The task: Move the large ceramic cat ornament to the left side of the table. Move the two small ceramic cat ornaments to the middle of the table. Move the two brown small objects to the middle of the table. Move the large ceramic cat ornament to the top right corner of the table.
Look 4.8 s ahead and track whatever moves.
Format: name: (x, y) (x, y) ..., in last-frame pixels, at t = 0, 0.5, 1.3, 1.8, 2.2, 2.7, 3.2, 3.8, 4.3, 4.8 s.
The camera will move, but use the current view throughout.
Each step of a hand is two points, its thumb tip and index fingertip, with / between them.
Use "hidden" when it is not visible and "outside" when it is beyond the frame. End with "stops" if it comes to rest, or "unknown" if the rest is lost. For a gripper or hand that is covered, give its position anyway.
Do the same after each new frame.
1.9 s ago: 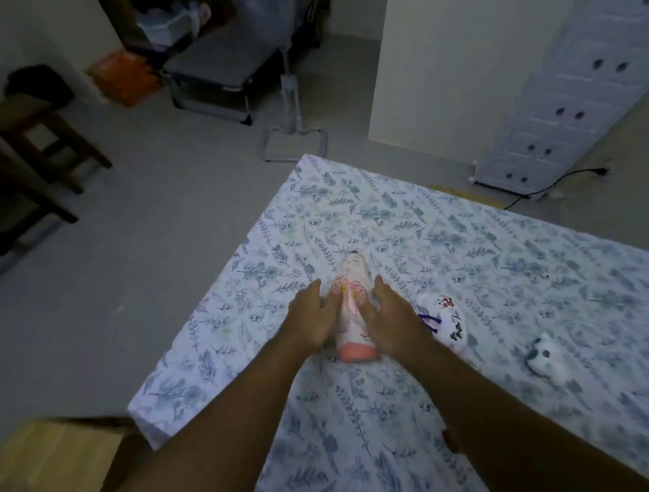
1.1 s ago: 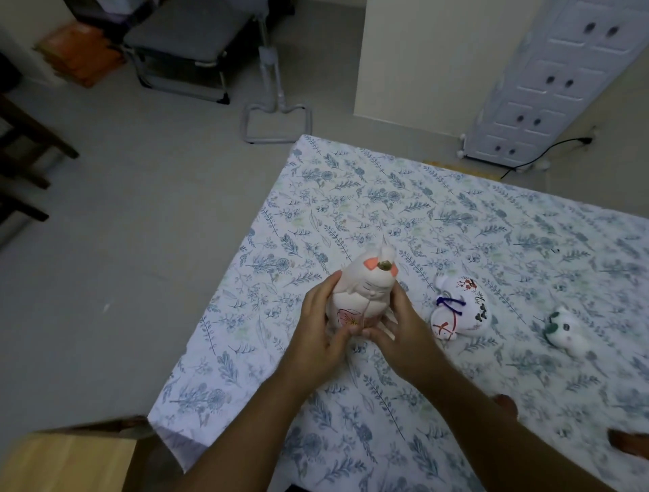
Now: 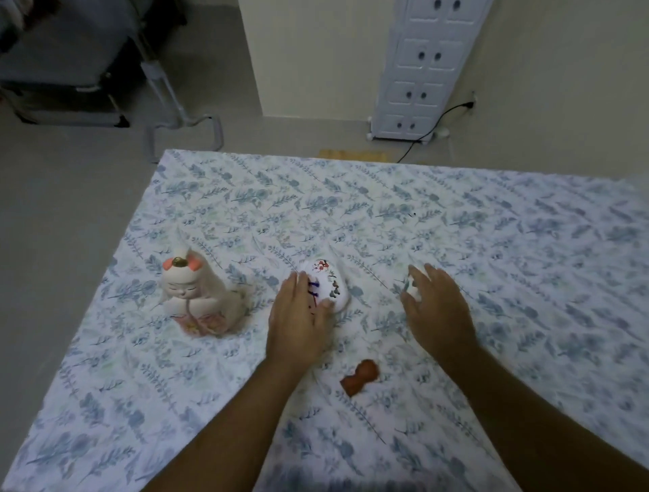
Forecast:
large cream and pink ceramic figurine: (201, 297) (201, 297) (201, 297) (201, 297) (201, 297) (201, 297) (201, 297) (201, 297) (197, 292) (368, 244)
white ceramic cat with purple ribbon: (323, 285) (352, 272) stops
tiny white ceramic cat: (412, 285) (404, 282) (394, 284) stops
small brown wooden figure: (360, 376) (360, 376) (362, 374) (364, 372) (359, 359) (368, 356) (369, 366) stops
small brown wooden figure: hidden hidden hidden (471, 367) (407, 358) (402, 353) (398, 362) stops
left hand: (326, 296)/(300, 270) (368, 286)/(338, 252) (393, 338)/(356, 295) (377, 385)/(370, 365) (376, 372)/(363, 349) (390, 369)/(374, 341) (376, 380)/(378, 360) (204, 359)/(160, 319) (174, 323)/(155, 283) (348, 274)/(350, 227)
right hand: (408, 292)/(419, 267) (399, 296)/(403, 268) (433, 329)/(444, 300) (443, 372)/(463, 341) (400, 366)/(398, 337) (399, 369)/(393, 338) (394, 373)/(388, 353) (248, 361)/(264, 309) (184, 335)/(185, 288) (363, 305)/(400, 233)

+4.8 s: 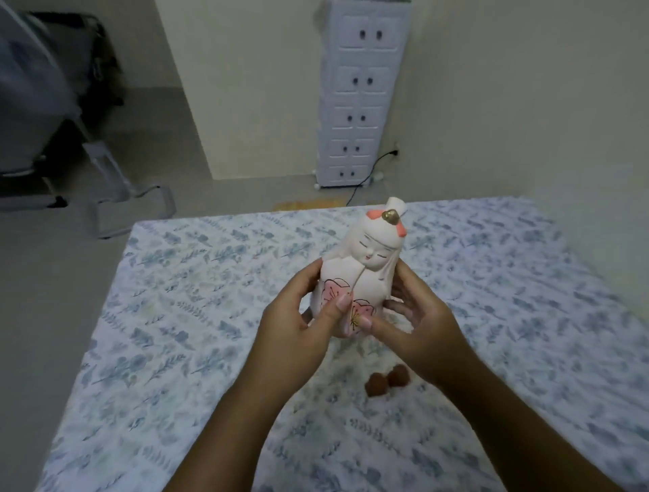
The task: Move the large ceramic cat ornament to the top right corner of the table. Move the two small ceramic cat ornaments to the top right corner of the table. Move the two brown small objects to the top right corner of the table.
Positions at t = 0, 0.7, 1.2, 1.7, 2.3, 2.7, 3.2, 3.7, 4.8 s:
large cream and pink ceramic figurine: (360, 272) (588, 231) (581, 230) (569, 233) stops
white ceramic cat with purple ribbon: (341, 308) (341, 308) (341, 308) (341, 308) (341, 308) (374, 298) (553, 295) (589, 278) (582, 283)
tiny white ceramic cat: (376, 308) (376, 308) (376, 308) (376, 308) (376, 308) (406, 306) (590, 309) (601, 310) (600, 320)
left hand: (360, 293)/(350, 258) (577, 214)/(581, 210) (571, 211)/(578, 211) (560, 219)/(549, 215) (371, 305)/(332, 282) (385, 308)/(372, 287) (563, 302)/(563, 291) (596, 288)/(591, 268) (451, 368)/(418, 333)
right hand: (372, 319)/(389, 255) (586, 239)/(617, 218) (575, 239)/(607, 223) (566, 250)/(595, 236) (385, 322)/(376, 286) (400, 325)/(405, 296) (575, 312)/(596, 299) (587, 312)/(606, 301) (458, 377)/(454, 337)

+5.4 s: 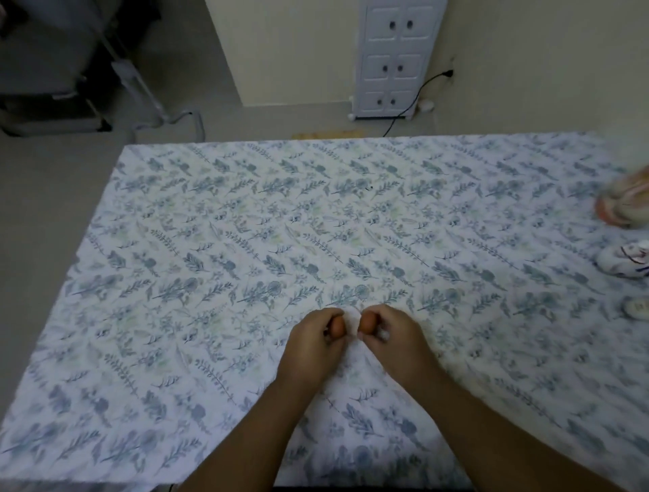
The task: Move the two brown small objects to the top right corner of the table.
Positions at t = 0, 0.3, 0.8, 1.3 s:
small brown wooden figure: (337, 327) (478, 316) outside outside
small brown wooden figure: (368, 323) (524, 334) outside outside
left hand: (347, 333)/(347, 331) (475, 322)/(489, 310) outside outside
right hand: (373, 336)/(376, 331) (515, 341)/(525, 340) outside outside

